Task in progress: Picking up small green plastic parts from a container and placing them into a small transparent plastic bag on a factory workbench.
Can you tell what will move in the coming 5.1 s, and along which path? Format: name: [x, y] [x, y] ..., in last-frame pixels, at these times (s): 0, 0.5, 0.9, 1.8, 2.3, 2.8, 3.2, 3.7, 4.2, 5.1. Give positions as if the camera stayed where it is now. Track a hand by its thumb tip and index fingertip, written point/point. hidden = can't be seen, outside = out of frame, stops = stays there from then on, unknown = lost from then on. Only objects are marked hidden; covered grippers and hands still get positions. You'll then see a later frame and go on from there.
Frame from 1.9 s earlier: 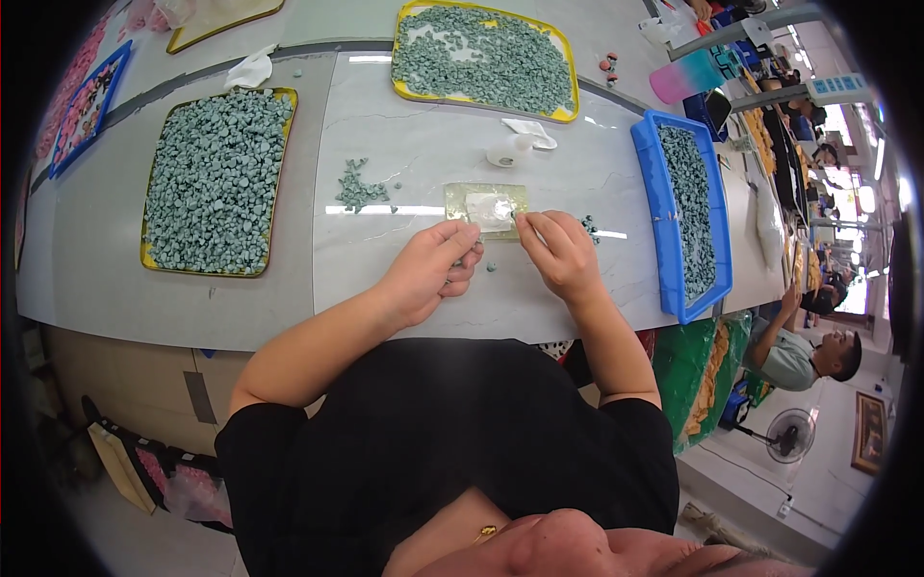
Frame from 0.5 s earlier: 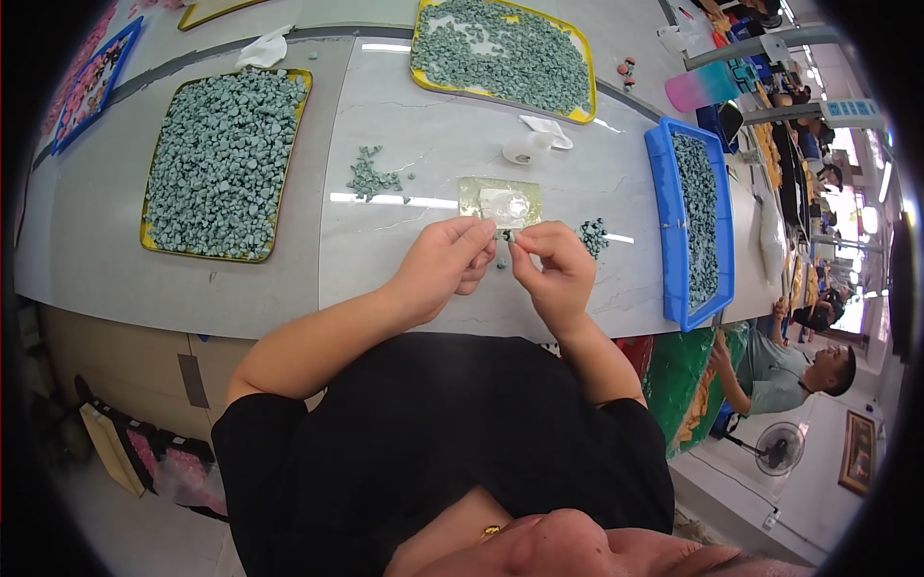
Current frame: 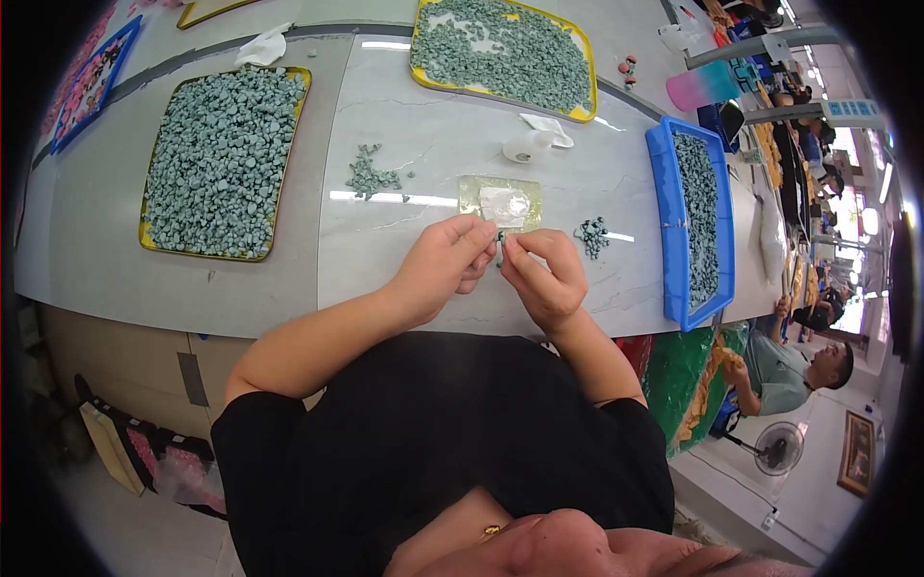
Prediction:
small dark green plastic part: hidden hidden hidden [515, 234] [513, 237] [521, 207] [525, 206] [513, 206] [518, 212] [474, 233]
handful of pale green plastic parts: hidden [454, 246] [467, 242] [475, 236] [470, 235] [457, 230] [444, 227] [445, 227] [446, 229] hidden
left hand: [489, 227]/[489, 249] [490, 231]/[486, 244] [495, 236]/[494, 254] [507, 232]/[518, 239] [502, 236]/[504, 234] [487, 228]/[495, 219] [476, 217]/[484, 227] [477, 221]/[485, 223] [475, 219]/[474, 233] [464, 213]/[450, 249]
right hand: [507, 249]/[510, 244] [498, 246]/[501, 235] [569, 223]/[568, 211] [526, 243]/[524, 229] [522, 244]/[526, 233] [534, 226]/[530, 209] [530, 219]/[534, 205] [526, 221]/[521, 209] [524, 221]/[522, 220] [485, 243]/[485, 234]

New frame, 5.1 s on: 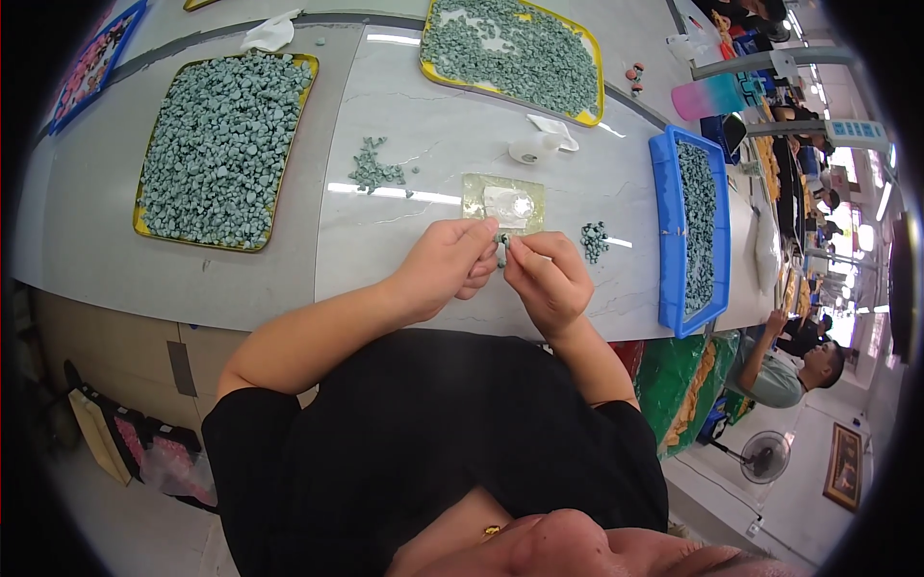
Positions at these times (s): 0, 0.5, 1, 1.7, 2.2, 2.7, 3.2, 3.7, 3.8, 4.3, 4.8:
small dark green plastic part: hidden hidden hidden [586, 232] [564, 228] [536, 223] [527, 209] [543, 211] [542, 213] [512, 220] [497, 225]
handful of pale green plastic parts: hidden hidden [465, 251] hidden hidden [477, 237] [462, 228] [461, 227] [462, 228] [456, 226] hidden
left hand: [492, 218]/[476, 255] [488, 228]/[480, 261] [495, 233]/[478, 253] [486, 227]/[491, 232] [510, 236]/[518, 252] [507, 238]/[516, 244] [491, 227]/[501, 229] [495, 226]/[505, 223] [496, 227]/[508, 223] [483, 218]/[486, 222] [479, 210]/[478, 230]
right hand: [511, 250]/[516, 243] [495, 256]/[502, 253] [498, 250]/[502, 242] [588, 235]/[588, 223] [529, 252]/[524, 232] [544, 237]/[543, 222] [540, 225]/[537, 210] [549, 222]/[545, 210] [549, 224]/[542, 214] [520, 231]/[523, 220] [505, 238]/[507, 227]

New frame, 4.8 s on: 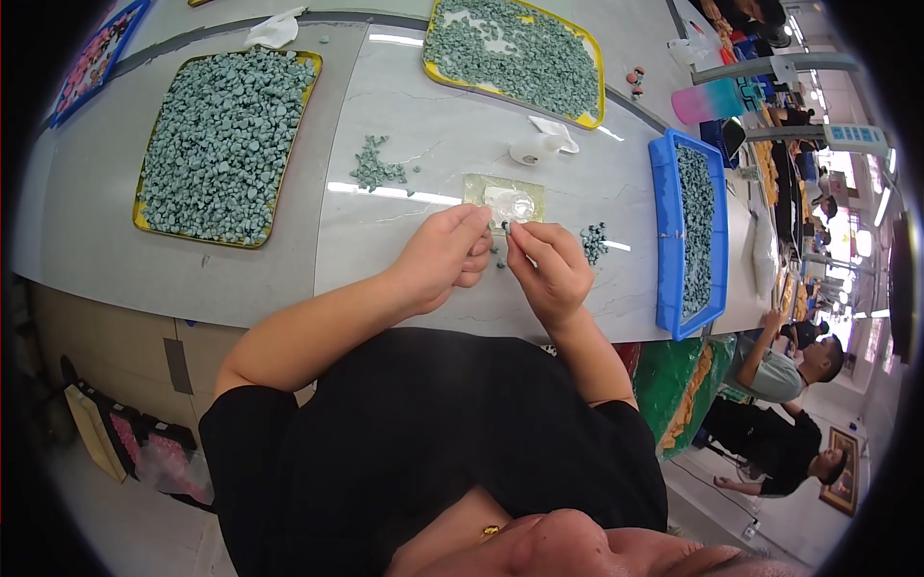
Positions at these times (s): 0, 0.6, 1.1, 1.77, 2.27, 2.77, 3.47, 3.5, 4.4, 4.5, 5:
small dark green plastic part: [505, 225] [492, 229] [488, 234] [487, 233] hidden hidden hidden hidden hidden hidden hidden
left hand: [487, 209]/[486, 229] [484, 214]/[482, 235] [481, 224]/[471, 241] [480, 217]/[470, 242] [501, 228]/[483, 253] [505, 220]/[517, 228] [623, 321]/[618, 328] [625, 325]/[620, 333] [600, 341]/[591, 314] [592, 343]/[583, 315] [555, 311]/[549, 291]
right hand: [512, 238]/[515, 227] [501, 244]/[502, 235] [492, 247]/[497, 237] [493, 246]/[497, 227] [543, 246]/[539, 233] [597, 235]/[596, 221] [641, 345]/[644, 336] [643, 350]/[645, 341] [670, 356]/[673, 351] [659, 357]/[661, 351] [639, 340]/[634, 330]

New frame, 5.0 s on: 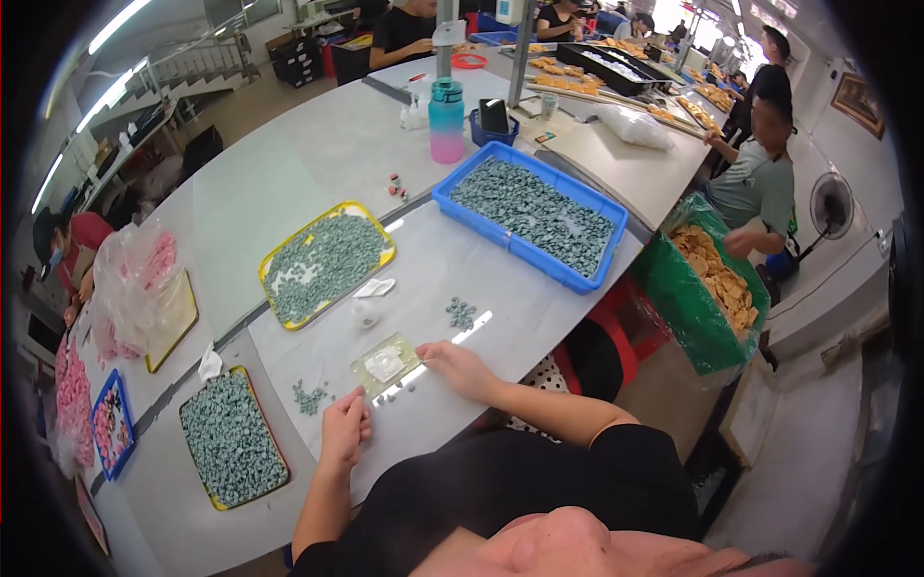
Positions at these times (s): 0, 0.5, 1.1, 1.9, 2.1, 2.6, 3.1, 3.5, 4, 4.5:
small dark green plastic part: hidden [385, 336] [358, 342] [346, 352] [346, 350] [344, 354] [341, 365] [331, 372] stops
left hand: [361, 396]/[365, 387] [314, 366]/[321, 358] [322, 363]/[330, 356] [324, 368]/[332, 357] [323, 368]/[329, 358] [321, 368]/[329, 367] [324, 371]/[331, 376] [322, 373]/[330, 378] [323, 376]/[330, 383] [330, 379]/[337, 381]
right hand: [430, 359]/[426, 356] [392, 339]/[393, 335] [368, 345]/[359, 340] [359, 355]/[349, 351] [359, 354]/[348, 349] [356, 356]/[346, 351] [346, 366]/[343, 363] [339, 373]/[331, 369] stops

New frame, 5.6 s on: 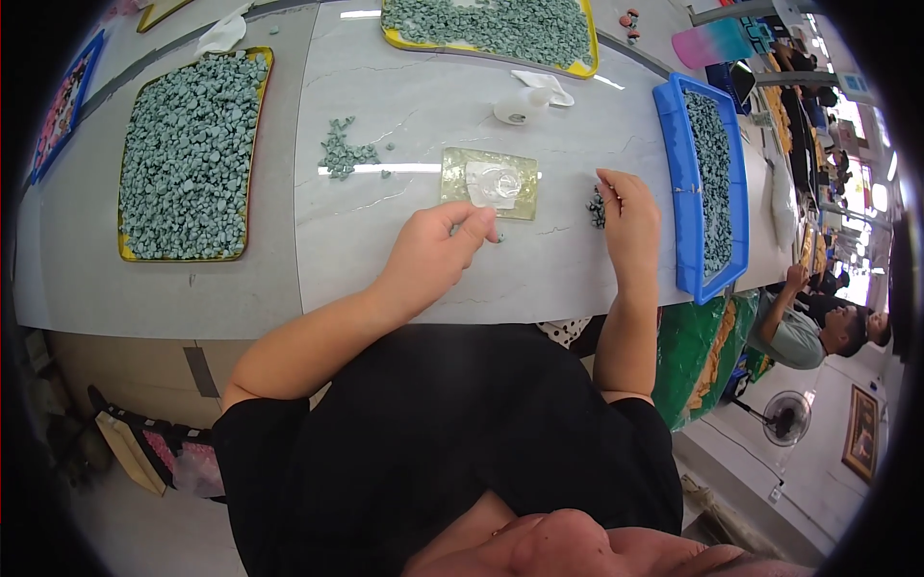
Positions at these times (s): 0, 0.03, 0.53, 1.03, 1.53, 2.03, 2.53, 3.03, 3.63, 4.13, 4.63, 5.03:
small dark green plastic part: hidden hidden hidden hidden [540, 199] [534, 195] [514, 190] [519, 192] [492, 215] [488, 225] [491, 234] hidden
handful of pale green plastic parts: [455, 228] [453, 226] [419, 198] [428, 201] [436, 204] [435, 201] [439, 212] [437, 210] [442, 218] [446, 225] [456, 231] [454, 226]
left hand: [486, 217]/[487, 242] [483, 214]/[487, 238] [424, 161]/[442, 167] [410, 150]/[427, 142] [475, 193]/[491, 191] [469, 188]/[479, 193] [472, 196]/[477, 219] [471, 201]/[472, 215] [474, 201]/[476, 229] [478, 213]/[475, 234] [486, 223]/[476, 238] [464, 196]/[477, 211]
right hand: [604, 186]/[603, 170] [605, 187]/[604, 172] [546, 235]/[540, 220] [464, 285]/[453, 270] [544, 206]/[552, 198] [540, 210]/[541, 196] [530, 212]/[526, 190] [523, 207]/[525, 197] [498, 223]/[501, 215] [490, 232]/[493, 228] [552, 204]/[549, 189] [598, 181]/[604, 173]

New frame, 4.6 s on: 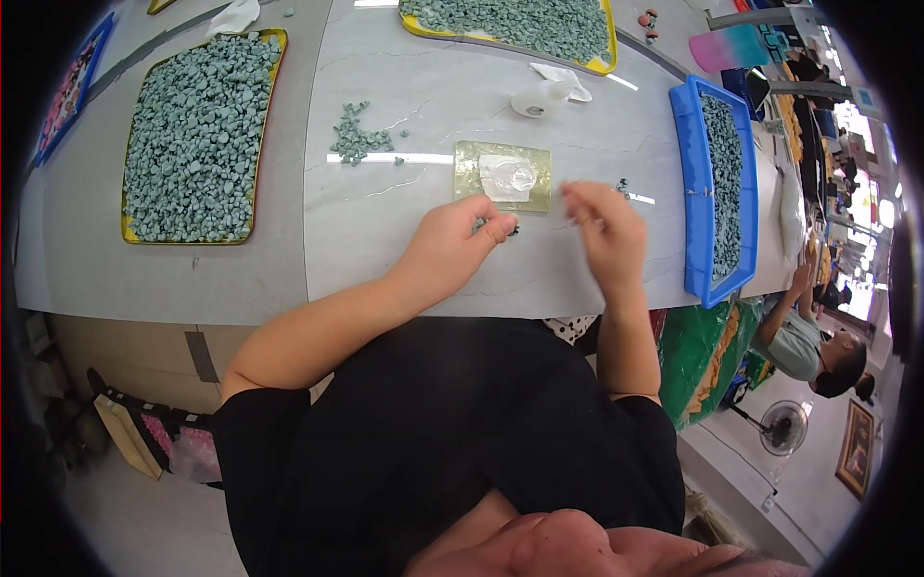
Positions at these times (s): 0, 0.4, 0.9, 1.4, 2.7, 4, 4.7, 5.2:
small dark green plastic part: hidden [618, 176] [615, 172] [559, 193] [535, 183] [505, 215] [500, 220] hidden
handful of pale green plastic parts: [478, 224] [476, 218] [474, 211] [472, 204] [452, 203] hidden [460, 223] hidden
left hand: [510, 217]/[497, 232] [490, 188]/[502, 204] [493, 184]/[506, 191] [505, 201]/[515, 204] [486, 198]/[485, 207] [492, 199]/[483, 232] [495, 208]/[486, 227] [484, 207]/[493, 228]
right hand: [576, 202]/[574, 187] [620, 182]/[626, 174] [613, 179]/[620, 173] [564, 203]/[566, 187] [542, 201]/[543, 190] [510, 226]/[514, 221] [508, 227]/[511, 218] [603, 207]/[605, 191]

